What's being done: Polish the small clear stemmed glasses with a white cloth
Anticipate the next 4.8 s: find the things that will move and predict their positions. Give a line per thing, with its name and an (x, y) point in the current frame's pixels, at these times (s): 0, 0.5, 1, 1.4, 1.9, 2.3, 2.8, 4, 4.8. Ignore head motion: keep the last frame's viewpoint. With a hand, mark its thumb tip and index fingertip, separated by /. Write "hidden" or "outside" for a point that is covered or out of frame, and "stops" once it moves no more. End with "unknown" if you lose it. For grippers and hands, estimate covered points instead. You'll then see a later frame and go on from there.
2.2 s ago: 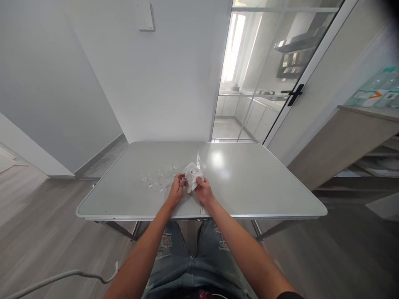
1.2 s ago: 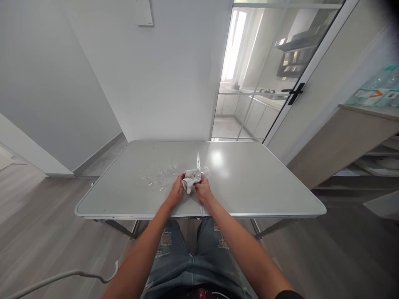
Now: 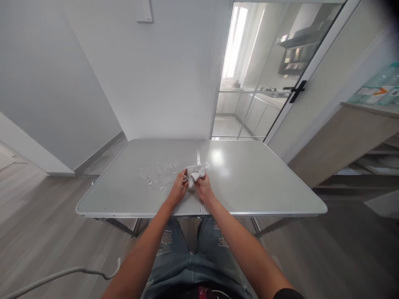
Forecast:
white cloth: (195, 174) (195, 176) (196, 175) (200, 173) (196, 172) (199, 172) (195, 174) (199, 172) (205, 175)
left hand: (189, 182)/(188, 171) (186, 180)/(187, 172) (190, 184)/(191, 174) (191, 184)/(190, 174) (190, 181)/(190, 177) (191, 181)/(190, 176) (194, 185)/(193, 176) (195, 186)/(195, 180) (196, 188)/(197, 181)
right hand: (195, 176)/(197, 171) (197, 179)/(201, 167) (195, 176)/(198, 172) (202, 176)/(205, 171) (194, 177)/(196, 173) (198, 177)/(202, 173) (192, 179)/(194, 175) (196, 175)/(198, 172) (215, 168)/(203, 169)

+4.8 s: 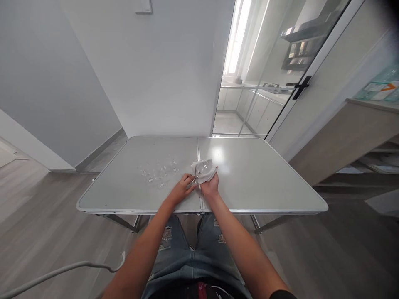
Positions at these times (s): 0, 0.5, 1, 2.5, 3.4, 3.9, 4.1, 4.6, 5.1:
white cloth: (205, 172) (206, 168) (188, 168) (189, 186) (190, 189) (192, 185) (189, 187) stops
small clear stemmed glass: (200, 172) (196, 171) hidden (185, 177) (189, 180) (188, 178) hidden hidden hidden
left hand: (196, 185)/(197, 178) (190, 180)/(191, 177) (185, 177)/(188, 173) (186, 176)/(189, 174) stops
right hand: (215, 165)/(204, 166) (210, 171)/(207, 165) (189, 178)/(181, 172) (194, 178)/(191, 178) (194, 180)/(192, 180) (196, 180)/(194, 177) (192, 182)/(190, 180) (189, 184)/(188, 181) (191, 182)/(191, 179)

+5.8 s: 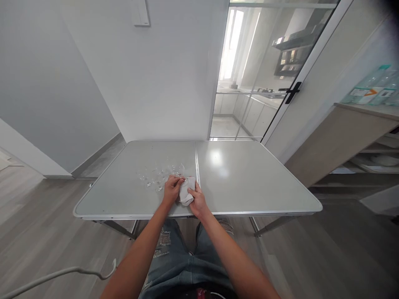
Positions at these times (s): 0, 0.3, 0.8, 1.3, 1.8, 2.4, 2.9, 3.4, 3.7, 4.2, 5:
white cloth: (187, 191) (185, 194) (188, 199) (196, 190) (227, 174) (227, 175) (228, 175) (229, 189) (229, 201) (231, 202) (216, 191)
small clear stemmed glass: hidden hidden (186, 174) (198, 169) (227, 160) (226, 163) (226, 164) (223, 167) stops
small clear stemmed glass: (159, 184) (159, 184) (159, 184) (159, 184) (159, 184) (159, 184) (159, 184) (159, 184) (156, 185) (151, 186) (172, 177)
left hand: (183, 180)/(185, 179) (178, 177)/(181, 178) (185, 182)/(187, 182) (186, 182)/(187, 177) (185, 180)/(186, 179) (185, 180)/(185, 180) (184, 180)/(185, 181) (169, 182)/(171, 185) (167, 182)/(165, 185) (159, 187)/(147, 187) (174, 184)/(176, 181)
right hand: (188, 188)/(190, 179) (190, 191)/(191, 187) (185, 182)/(185, 178) (194, 175)/(192, 174) (226, 162)/(227, 162) (226, 165)/(227, 165) (225, 166)/(228, 165) unknown

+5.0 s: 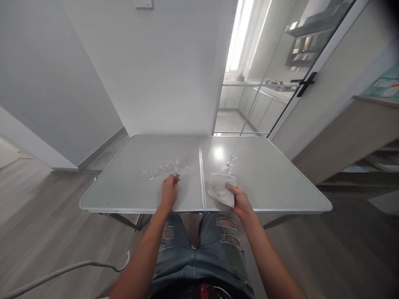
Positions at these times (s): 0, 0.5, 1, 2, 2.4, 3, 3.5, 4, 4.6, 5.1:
white cloth: (221, 188) (211, 179) (207, 178) (216, 186) (214, 185) (214, 180) (218, 186) (219, 182) (228, 170) (208, 170)
small clear stemmed glass: (176, 173) (197, 174) (204, 178) (208, 181) (206, 179) (208, 181) (209, 182) (207, 180) (207, 174) (204, 175)
left hand: (178, 180)/(180, 177) (199, 180)/(195, 172) (201, 183)/(199, 174) (198, 184)/(200, 183) (197, 182)/(200, 181) (201, 185)/(200, 185) (200, 186)/(201, 185) (198, 183)/(199, 181) (198, 181)/(197, 180) (193, 182)/(196, 182)
right hand: (227, 185)/(225, 183) (213, 178)/(214, 176) (213, 180)/(214, 175) (218, 183)/(219, 179) (217, 183)/(220, 181) (222, 186)/(217, 191) (220, 184)/(221, 180) (220, 180)/(219, 179) (230, 174)/(230, 175) (205, 185)/(197, 186)

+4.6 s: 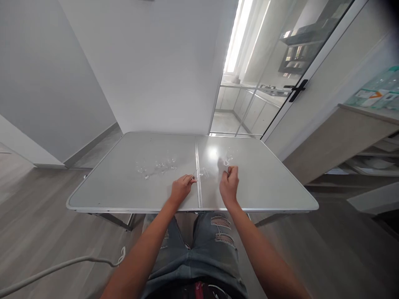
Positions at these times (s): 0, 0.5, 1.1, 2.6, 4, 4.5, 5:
white cloth: (224, 170) (204, 170) (200, 177) (201, 171) (194, 167) (204, 172) (199, 177)
small clear stemmed glass: (203, 174) (201, 175) (198, 176) (198, 175) (196, 175) (199, 177) (194, 174)
right hand: (226, 174)/(226, 175) (201, 185)/(194, 186) (205, 167)/(202, 169) (207, 163)/(203, 165) (191, 165)/(195, 166) (205, 160)/(200, 163) (204, 167)/(199, 167)

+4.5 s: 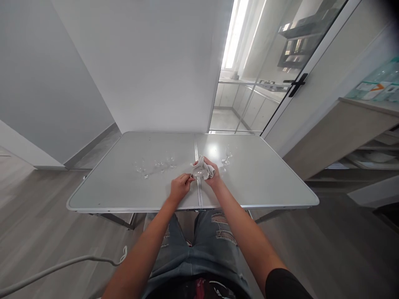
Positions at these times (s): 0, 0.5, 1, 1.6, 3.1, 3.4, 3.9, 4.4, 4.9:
white cloth: (203, 169) (198, 174) (193, 171) (193, 171) (197, 169) (200, 170) (200, 167) (201, 170) (205, 169)
small clear stemmed glass: (198, 174) (194, 172) (189, 169) (190, 168) (192, 172) (195, 172) (194, 170) (197, 172) (200, 172)
left hand: (192, 178)/(193, 178) (187, 174)/(190, 176) (186, 174)/(189, 169) (186, 177)/(190, 166) (190, 177)/(190, 168) (191, 181)/(194, 171) (190, 177)/(190, 169) (190, 181)/(194, 169) (193, 179)/(198, 173)
right hand: (204, 158)/(200, 161) (204, 165)/(198, 165) (197, 177)/(194, 168) (190, 176)/(193, 168) (195, 173)/(198, 166) (199, 168)/(200, 168) (198, 171)/(200, 165) (199, 171)/(202, 165) (206, 168)/(208, 164)

